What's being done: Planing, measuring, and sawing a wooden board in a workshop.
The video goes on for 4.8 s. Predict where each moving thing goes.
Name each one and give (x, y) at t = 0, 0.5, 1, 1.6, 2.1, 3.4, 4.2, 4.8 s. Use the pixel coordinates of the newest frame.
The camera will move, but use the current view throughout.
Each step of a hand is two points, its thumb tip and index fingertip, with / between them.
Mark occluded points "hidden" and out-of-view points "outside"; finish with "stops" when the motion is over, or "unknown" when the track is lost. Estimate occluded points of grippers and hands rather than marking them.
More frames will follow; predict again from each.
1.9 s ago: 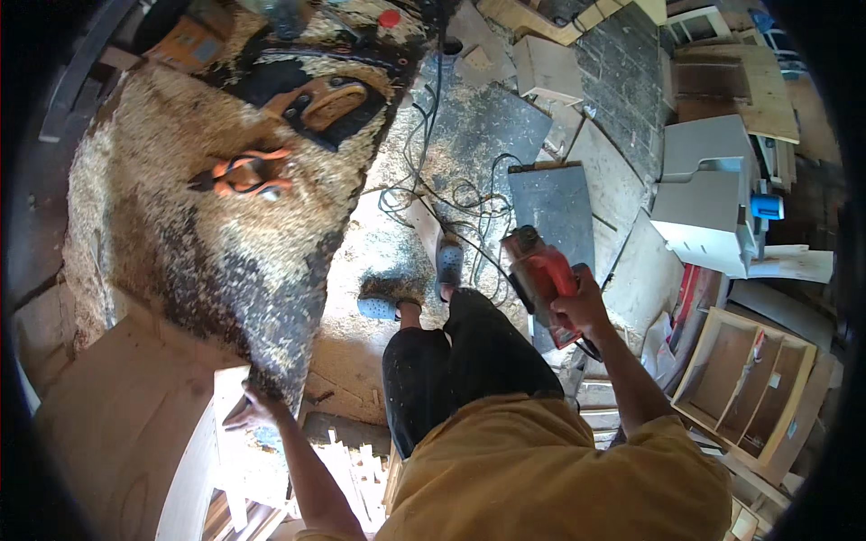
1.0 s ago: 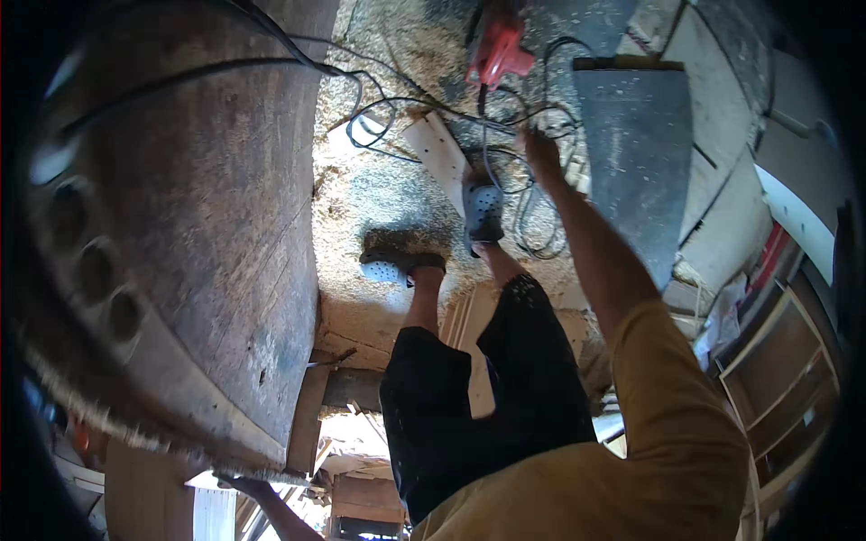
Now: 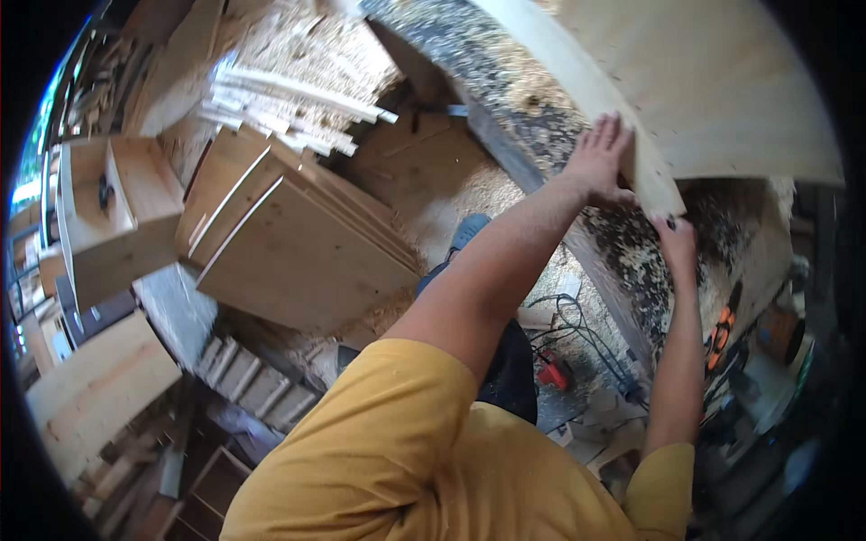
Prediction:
long pale wooden board: (589, 84) (579, 49) (593, 13) (544, 44) (546, 52) (539, 60) (425, 145) (458, 134)
steel try square with red handle: (452, 110) (452, 110) (441, 118) (355, 208) (483, 271) (625, 387) (605, 235) (595, 200)
dark marking pen: (671, 223) hidden hidden (656, 241) hidden hidden (662, 330) (645, 300)
left hand: (632, 203)/(627, 126) (446, 160)/(443, 166) (448, 116)/(457, 121) (321, 249)/(316, 256) (384, 286)/(379, 284) (603, 176)/(616, 150) (558, 227)/(551, 194) (565, 165)/(546, 164)
right hand: (656, 218)/(665, 221) (686, 263)/(685, 269) (679, 282)/(685, 283) (644, 230)/(646, 234) (640, 236)/(636, 237) (571, 437)/(562, 429) (638, 319)/(613, 329) (622, 281)/(604, 282)

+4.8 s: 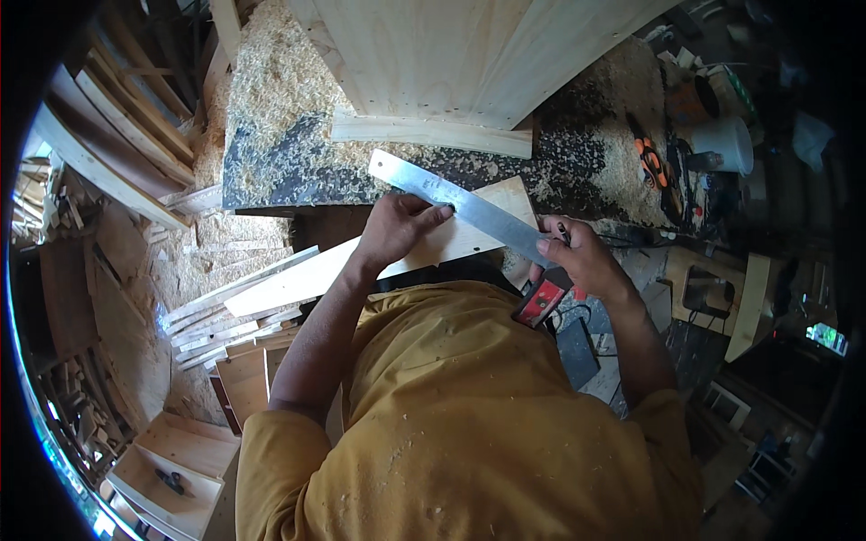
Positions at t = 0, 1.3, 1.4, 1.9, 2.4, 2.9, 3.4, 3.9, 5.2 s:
steel try square with red handle: (484, 218) (474, 204) (471, 203) (468, 195) (473, 194) (479, 198) (477, 198) (476, 203) (453, 189)
dark marking pen: (564, 234) (561, 238) (561, 238) (561, 235) (560, 236) (559, 240) (561, 241) (624, 225) (513, 200)
right hand: (541, 241)/(533, 249) (534, 247)/(524, 253) (534, 246)/(525, 254) (534, 240)/(523, 251) (533, 241)/(523, 251) (532, 248)/(523, 257) (536, 250)/(523, 256) (588, 209)/(582, 211) (503, 195)/(497, 186)

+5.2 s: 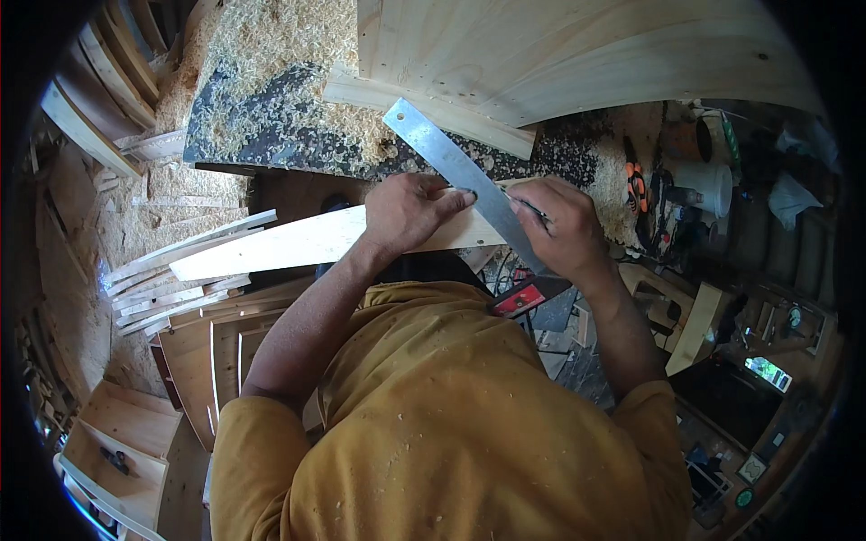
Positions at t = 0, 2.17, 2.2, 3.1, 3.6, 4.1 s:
long pale wooden board: (352, 234) (496, 224) (494, 218) (491, 168) (491, 181) (491, 181)
steel try square with red handle: (479, 189) (642, 177) stops
left hand: (470, 200)/(443, 199) (498, 215)/(461, 205) (499, 211)/(464, 201) (436, 218)/(440, 200) (376, 376)/(371, 374) (453, 351)/(448, 349)
right hand: (523, 204)/(520, 194) (640, 203)/(634, 200) (644, 208)/(638, 203) (493, 393)/(491, 379) (523, 333)/(516, 328) (534, 346)/(528, 343)

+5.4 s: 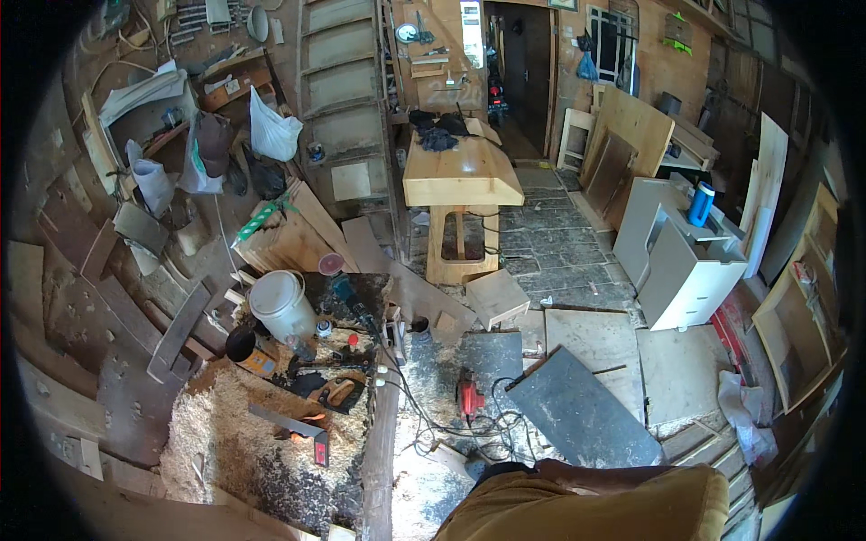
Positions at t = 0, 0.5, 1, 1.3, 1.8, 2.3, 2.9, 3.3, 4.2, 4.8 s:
long pale wooden board: (341, 534) (341, 534) (341, 534) (341, 534) (341, 534) (341, 534) (341, 534) (341, 534) outside outside
hand saw with orange and black handle: (322, 391) (322, 391) (322, 391) (322, 391) (322, 391) (322, 391) (322, 391) (322, 391) (298, 374) (305, 396)
left hand: (402, 490)/(404, 492) (406, 505)/(410, 508) outside outside (400, 533)/(409, 540) outside outside outside (364, 524)/(330, 528) (347, 509)/(328, 519)
right hand: (526, 482)/(534, 481) (485, 500)/(493, 496) (467, 490)/(469, 485) (486, 517)/(489, 514) (410, 497)/(424, 487) outside (424, 481)/(414, 470) (435, 423)/(428, 414) (342, 376)/(339, 370) (364, 395)/(352, 386)

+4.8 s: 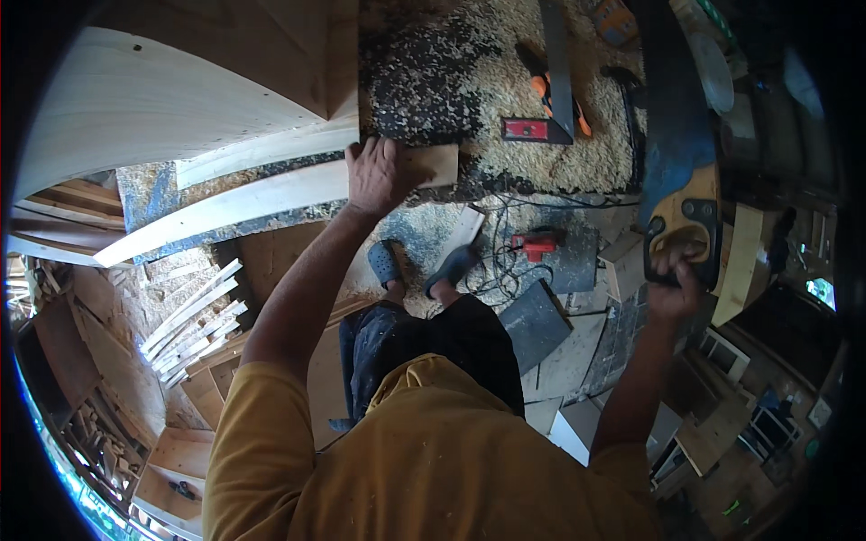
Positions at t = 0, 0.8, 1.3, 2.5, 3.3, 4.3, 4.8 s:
long pale wooden board: (277, 193) (296, 170) (318, 165) stops
hand saw with orange and black handle: (682, 169) (579, 243) (578, 245) (569, 247) (581, 255) (569, 254) (575, 259)
left hand: (428, 177)/(398, 150) (442, 154)/(427, 132) (438, 140)/(428, 132) (440, 140)/(424, 138) (443, 145)/(431, 144) stops
right hand: (678, 266)/(690, 248) (600, 300)/(602, 268) (606, 306)/(605, 263) (601, 305)/(599, 264) (605, 312)/(602, 291) (600, 313)/(600, 281) (600, 312)/(600, 279)

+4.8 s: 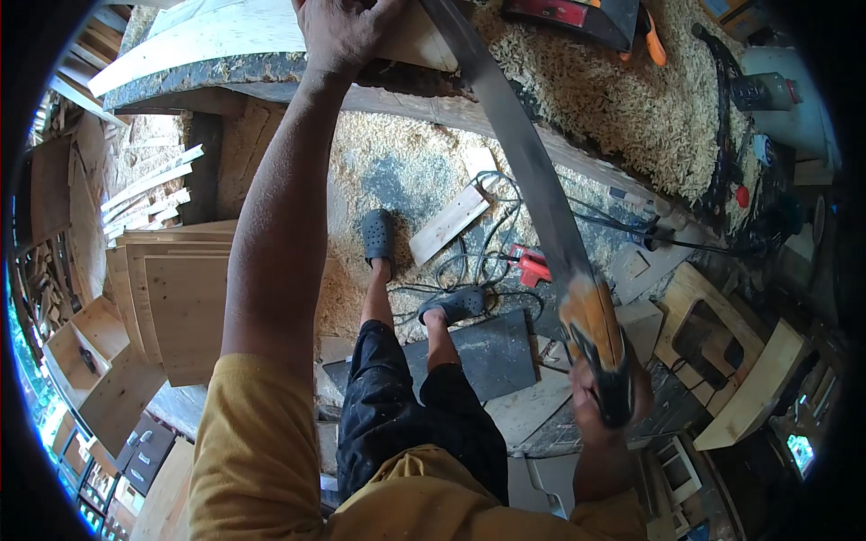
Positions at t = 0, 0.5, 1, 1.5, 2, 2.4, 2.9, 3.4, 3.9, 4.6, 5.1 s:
long pale wooden board: (264, 28) (262, 30) (247, 29) (233, 35) (229, 37) (240, 36) (238, 37) (238, 37) (262, 31) (248, 52) (262, 45)
hand saw with orange and black handle: (576, 275) (581, 277) (562, 190) (555, 215) (570, 218) (569, 216) (580, 235) (596, 278) (592, 195) (583, 178) (574, 150)
left hand: outside outside (387, 31)/outside (381, 53)/outside (391, 55)/outside (379, 52)/outside (389, 53)/outside (385, 49)/outside (420, 46)/outside stops
right hand: (580, 389)/(604, 333) (586, 386)/(604, 333) (595, 342)/(599, 323) (586, 364)/(605, 295) (598, 351)/(608, 292) (598, 339)/(611, 278) (616, 329)/(610, 302) (627, 330)/(623, 296) (616, 333)/(619, 321) (615, 326)/(626, 289) (612, 312)/(627, 267)

